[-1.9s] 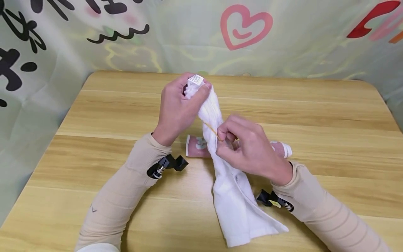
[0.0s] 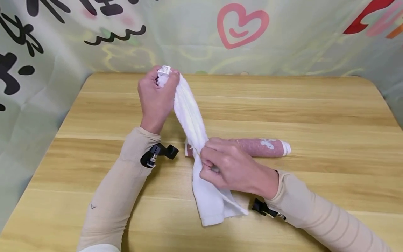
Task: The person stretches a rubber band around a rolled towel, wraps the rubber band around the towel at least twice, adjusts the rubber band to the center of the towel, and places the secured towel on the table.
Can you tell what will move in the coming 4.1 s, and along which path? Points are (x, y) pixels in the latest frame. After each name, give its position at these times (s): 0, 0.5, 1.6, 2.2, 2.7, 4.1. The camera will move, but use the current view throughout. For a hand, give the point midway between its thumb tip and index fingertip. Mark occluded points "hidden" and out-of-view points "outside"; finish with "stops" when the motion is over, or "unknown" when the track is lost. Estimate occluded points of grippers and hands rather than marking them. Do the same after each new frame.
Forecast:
white rolled towel: (198, 143) (204, 141) (208, 137) (204, 117) (225, 103) (238, 109)
orange rubber band: (198, 153) (206, 143) (212, 139) (205, 119) (226, 103) (233, 109)
left hand: (181, 71) (184, 71) (159, 54) (134, 48) (168, 73) (188, 103)
right hand: (214, 166) (219, 148) (206, 154) (244, 151) (274, 125) (291, 113)

